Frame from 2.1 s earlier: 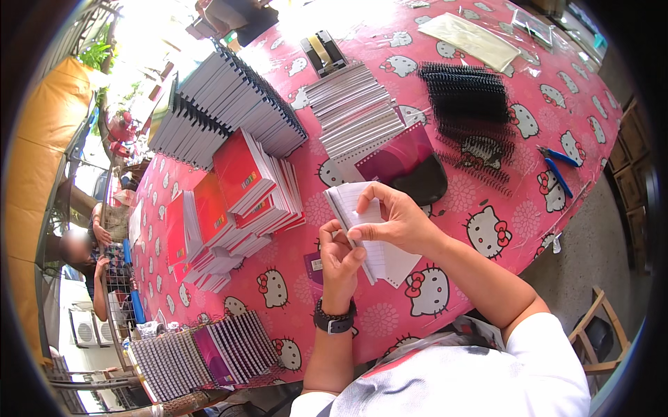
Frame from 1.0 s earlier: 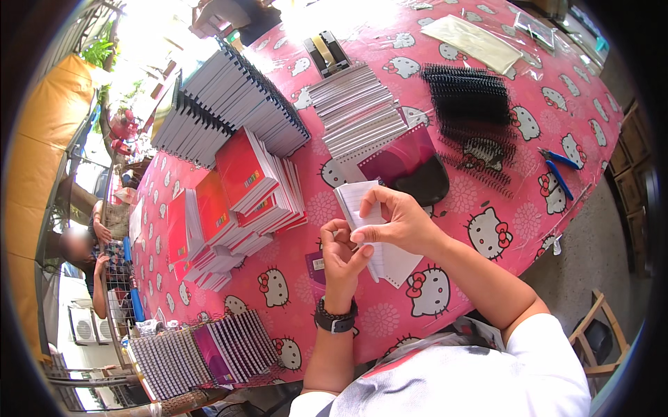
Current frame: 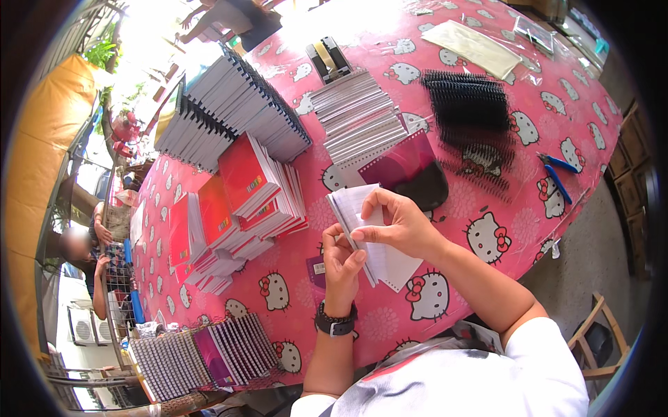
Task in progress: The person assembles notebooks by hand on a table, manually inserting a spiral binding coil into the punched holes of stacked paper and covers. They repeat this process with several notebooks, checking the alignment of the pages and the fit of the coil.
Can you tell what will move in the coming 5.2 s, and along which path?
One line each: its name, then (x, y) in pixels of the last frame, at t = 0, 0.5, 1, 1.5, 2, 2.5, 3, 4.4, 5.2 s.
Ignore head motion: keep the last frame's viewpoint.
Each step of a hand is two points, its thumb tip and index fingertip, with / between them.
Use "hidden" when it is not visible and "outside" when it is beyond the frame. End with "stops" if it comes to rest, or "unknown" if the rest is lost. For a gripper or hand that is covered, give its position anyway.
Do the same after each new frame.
left hand: (362, 250)/(345, 224) (363, 250)/(344, 224) (350, 249)/(345, 221) (352, 245)/(346, 222) (346, 241)/(345, 221) (347, 241)/(347, 220) (361, 245)/(349, 223) stops
right hand: (354, 236)/(367, 218) (355, 236)/(367, 218) (358, 227)/(365, 213) (365, 224)/(360, 207) (367, 221)/(361, 202) (368, 221)/(359, 205) (354, 239)/(372, 220) stops

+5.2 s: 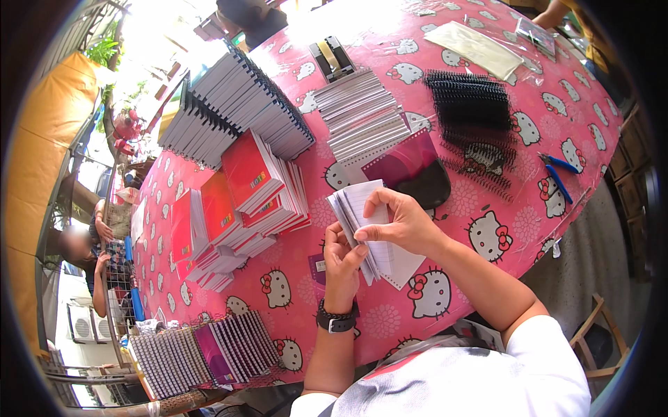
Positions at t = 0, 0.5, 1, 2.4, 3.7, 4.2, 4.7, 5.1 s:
right hand: (356, 237)/(370, 216) (357, 236)/(370, 216) (358, 235)/(370, 215) (357, 235)/(370, 214) (359, 228)/(369, 209) (359, 228)/(366, 213) (361, 223)/(369, 210) (372, 219)/(362, 207)

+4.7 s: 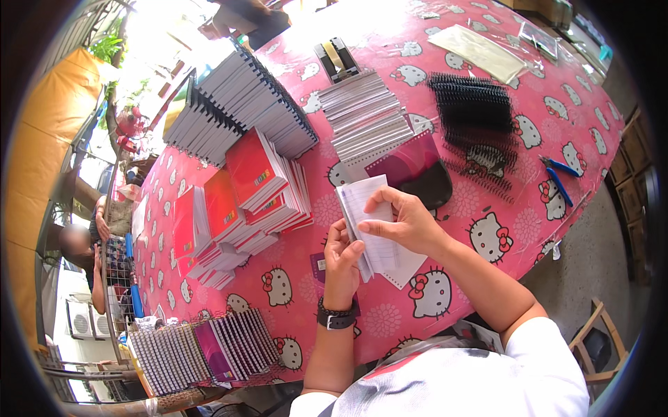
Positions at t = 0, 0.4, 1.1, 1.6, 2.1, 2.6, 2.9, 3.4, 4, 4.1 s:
left hand: (359, 241)/(353, 218) (362, 239)/(353, 215) (346, 237)/(349, 213) (378, 237)/(358, 215) (373, 237)/(355, 216) (366, 238)/(352, 216) stops
right hand: (364, 221)/(372, 209) (375, 218)/(365, 206) (378, 211)/(374, 201) (366, 231)/(374, 215) (364, 229)/(371, 215) (361, 233)/(370, 216) stops

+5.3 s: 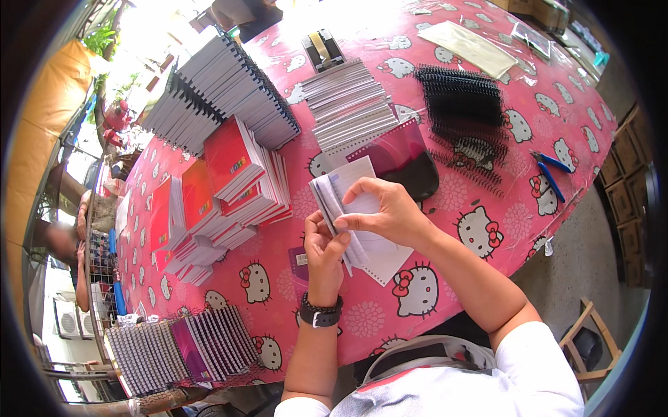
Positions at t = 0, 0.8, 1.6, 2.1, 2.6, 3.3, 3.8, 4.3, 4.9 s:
left hand: (344, 233)/(329, 208) (345, 233)/(329, 209) (343, 233)/(330, 209) (349, 232)/(335, 209) (358, 226)/(342, 206) (361, 222)/(343, 204) stops
right hand: (338, 225)/(351, 203) (338, 226)/(352, 203) (338, 224)/(352, 202) (342, 224)/(355, 201) (351, 215)/(360, 198) stops

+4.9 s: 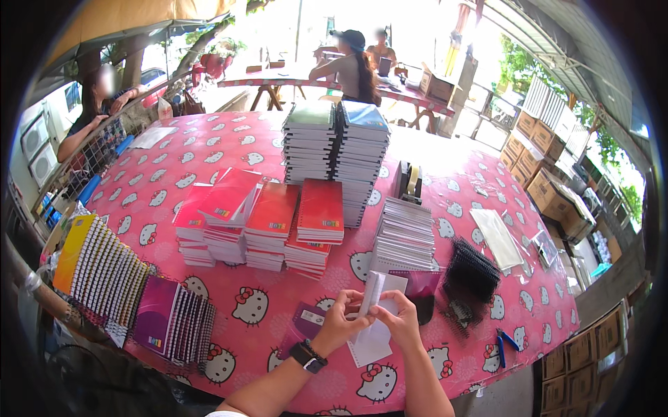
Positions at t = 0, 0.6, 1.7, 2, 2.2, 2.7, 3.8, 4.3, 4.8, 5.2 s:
left hand: (372, 318)/(362, 295) (374, 316)/(362, 296) (375, 315)/(364, 295) (375, 315)/(363, 294) (376, 315)/(365, 294) (371, 316)/(361, 295) (363, 315)/(356, 294) stops

